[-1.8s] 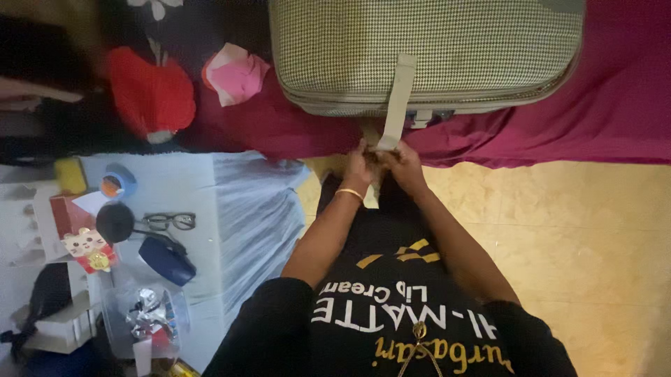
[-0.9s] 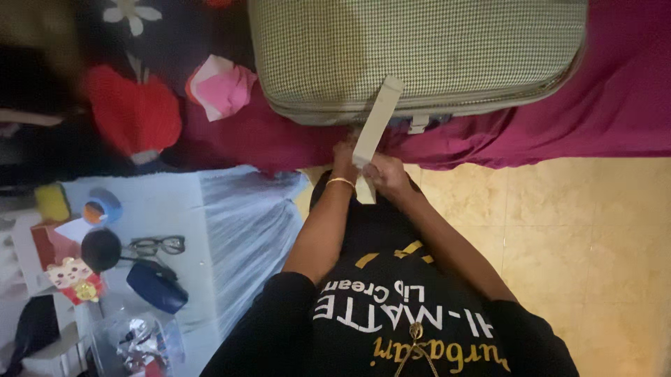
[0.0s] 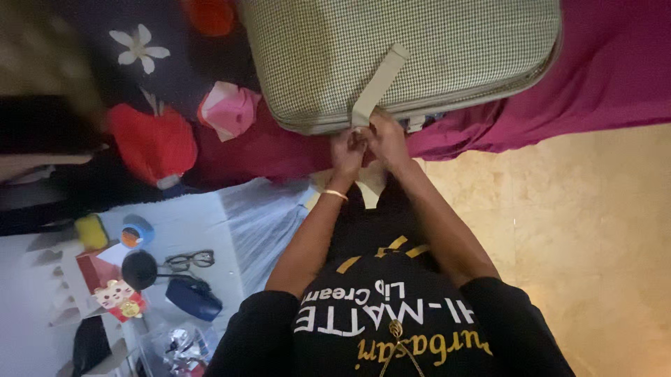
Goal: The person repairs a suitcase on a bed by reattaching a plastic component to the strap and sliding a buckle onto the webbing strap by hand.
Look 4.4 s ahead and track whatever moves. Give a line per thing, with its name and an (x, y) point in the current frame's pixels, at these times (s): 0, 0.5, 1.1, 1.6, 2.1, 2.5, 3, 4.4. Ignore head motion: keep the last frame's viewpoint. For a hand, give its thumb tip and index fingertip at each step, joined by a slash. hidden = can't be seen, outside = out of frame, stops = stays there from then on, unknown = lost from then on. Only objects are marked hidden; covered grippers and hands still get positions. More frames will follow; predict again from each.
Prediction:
beige webbing strap with buckle: (365, 109) (351, 107) (388, 127) (388, 149) (387, 133) (388, 117) (399, 151) hidden
left hand: (364, 139)/(362, 129) (362, 122)/(365, 125) (393, 148)/(387, 146) (379, 176)/(381, 170) (387, 147)/(389, 141) (384, 132)/(383, 130) (398, 118)/(398, 118) (415, 86)/(429, 63)
right hand: (361, 129)/(362, 113) (378, 122)/(379, 111) (380, 123)/(376, 125) (387, 121)/(381, 125) (399, 123)/(391, 129) (443, 113)/(431, 119) (423, 111)/(419, 109) (433, 75)/(440, 80)

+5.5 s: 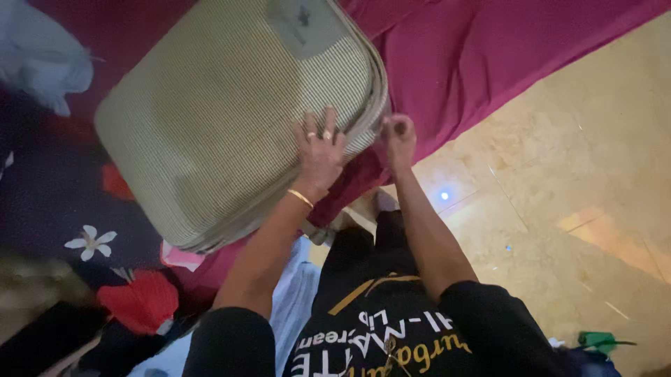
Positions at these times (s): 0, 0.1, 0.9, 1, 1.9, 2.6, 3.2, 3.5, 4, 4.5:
houndstooth suitcase: (241, 115) (241, 115) (241, 115) (226, 124) (223, 121) (223, 126) (233, 129) (240, 127) (259, 120) (275, 140)
left hand: (337, 144)/(334, 140) (350, 152)/(346, 147) (377, 183)/(376, 173) (372, 171)/(366, 161) (363, 162)/(360, 143) (353, 162)/(349, 150) (338, 159)/(335, 154) (344, 164)/(341, 154) (339, 164)/(332, 156) (343, 175)/(335, 163)
right hand: (387, 120)/(391, 119) (389, 131)/(388, 134) (390, 129)/(397, 109) (387, 129)/(395, 106) (375, 119)/(392, 92) (374, 142)/(365, 128) (372, 132)/(372, 128) (378, 137)/(379, 133) (383, 125)/(378, 124) (379, 125)/(386, 122)

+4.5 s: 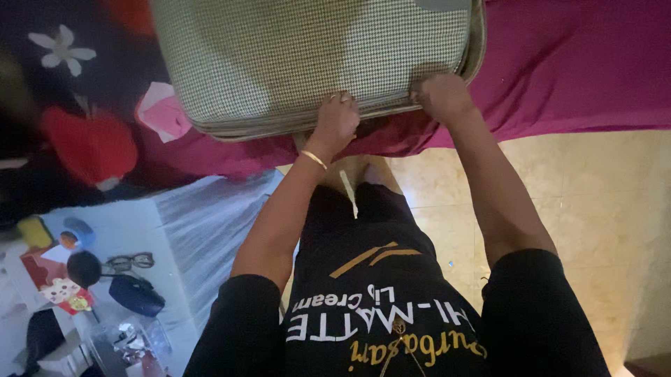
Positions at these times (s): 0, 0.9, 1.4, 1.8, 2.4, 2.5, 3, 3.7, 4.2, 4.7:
houndstooth suitcase: (317, 52) (320, 27) (327, 15) (310, 14) (372, 43) stops
beige webbing strap with buckle: (301, 143) (301, 143) (301, 143) (301, 143) (301, 143) (301, 143) (301, 143) (301, 143) (301, 143) (226, 185)
left hand: (354, 128)/(351, 112) (355, 129)/(355, 109) (401, 111)/(413, 86) (424, 114)/(436, 80) (407, 99)/(419, 68) (415, 110)/(424, 79) (408, 134)/(421, 101) (326, 164)/(324, 133) (308, 180)/(315, 156) (312, 183)/(317, 165)
right hand: (414, 95)/(420, 95) (449, 46)/(481, 36) (449, 38)/(483, 42) (435, 44)/(475, 42) (441, 58)/(439, 60) (442, 63)/(444, 63) (450, 77)/(454, 75) (370, 130)/(365, 124) (350, 141)/(357, 129) (347, 135)/(348, 129)

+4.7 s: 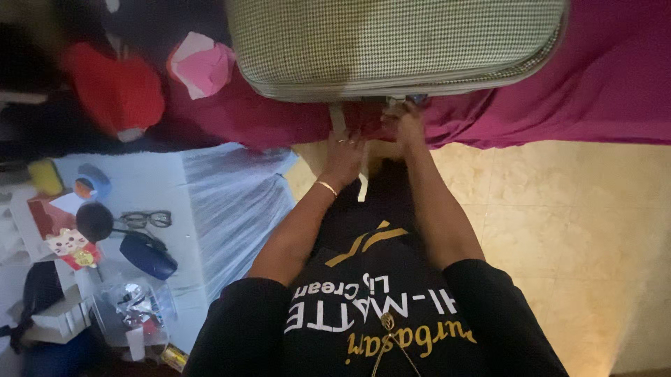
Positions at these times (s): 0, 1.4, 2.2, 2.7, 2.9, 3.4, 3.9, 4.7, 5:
beige webbing strap with buckle: (340, 128) (361, 106) (366, 108) (363, 82) (359, 86) (356, 77) (361, 76) (362, 79) (363, 82)
left hand: (357, 154)/(364, 136) (358, 153)/(360, 138) (357, 140)/(356, 130) (370, 137)/(366, 130) (364, 142)/(366, 140) (359, 123)/(353, 120) (348, 86)/(341, 80) (345, 98)/(341, 86) (342, 108)/(341, 94)
right hand: (395, 108)/(395, 102) (364, 112)/(366, 108) (370, 111)/(371, 109) (360, 112)/(363, 109) (357, 98)/(363, 97) (372, 89)/(375, 88) (370, 98)/(372, 95) (362, 98)/(365, 95) (362, 101)/(364, 96)

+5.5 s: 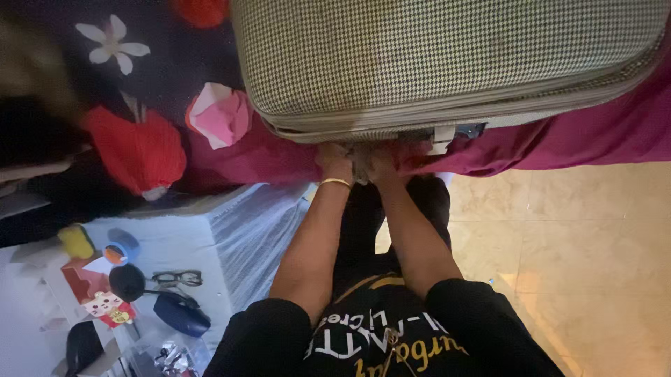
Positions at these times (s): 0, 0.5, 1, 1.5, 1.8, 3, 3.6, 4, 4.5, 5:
beige webbing strap with buckle: (361, 165) (359, 162) (363, 157) (362, 171) (366, 172) (354, 168) (351, 168) (353, 169) (352, 180) (346, 181)
left hand: (326, 139)/(336, 136) (346, 144)/(339, 140) (349, 148)/(340, 147) (346, 144)/(343, 139) (361, 161)/(357, 154) (346, 171)/(348, 162) (339, 176)/(344, 168) (340, 184)/(347, 169) (346, 183)/(357, 161) (338, 178)/(349, 164)
right hand: (368, 149)/(371, 142) (391, 138)/(397, 131) (376, 130)/(379, 127) (363, 170)/(362, 165) (371, 162)/(375, 163) (361, 164)/(357, 163) (358, 166)/(360, 156) (347, 173)/(361, 154) (348, 184)/(356, 167) (348, 186)/(358, 171)

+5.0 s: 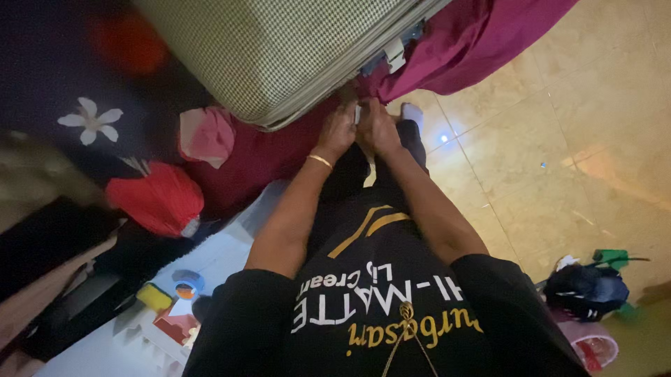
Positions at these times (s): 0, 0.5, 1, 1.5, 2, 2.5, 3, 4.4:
beige webbing strap with buckle: (359, 117) (358, 116) (360, 116) (359, 119) (360, 91) (372, 86) (376, 87) (373, 65)
left hand: (350, 119)/(355, 99) (353, 119)/(355, 99) (356, 115)/(360, 93) (352, 116)/(360, 91) (359, 96)/(345, 81) (367, 91)/(367, 86) (378, 82)/(382, 84) (375, 63)/(369, 50)
right hand: (362, 121)/(366, 101) (364, 118)/(365, 105) (356, 122)/(358, 87) (356, 115)/(361, 84) (357, 92)/(364, 78) (368, 93)/(363, 74) (381, 87)/(367, 72) (379, 55)/(356, 47)

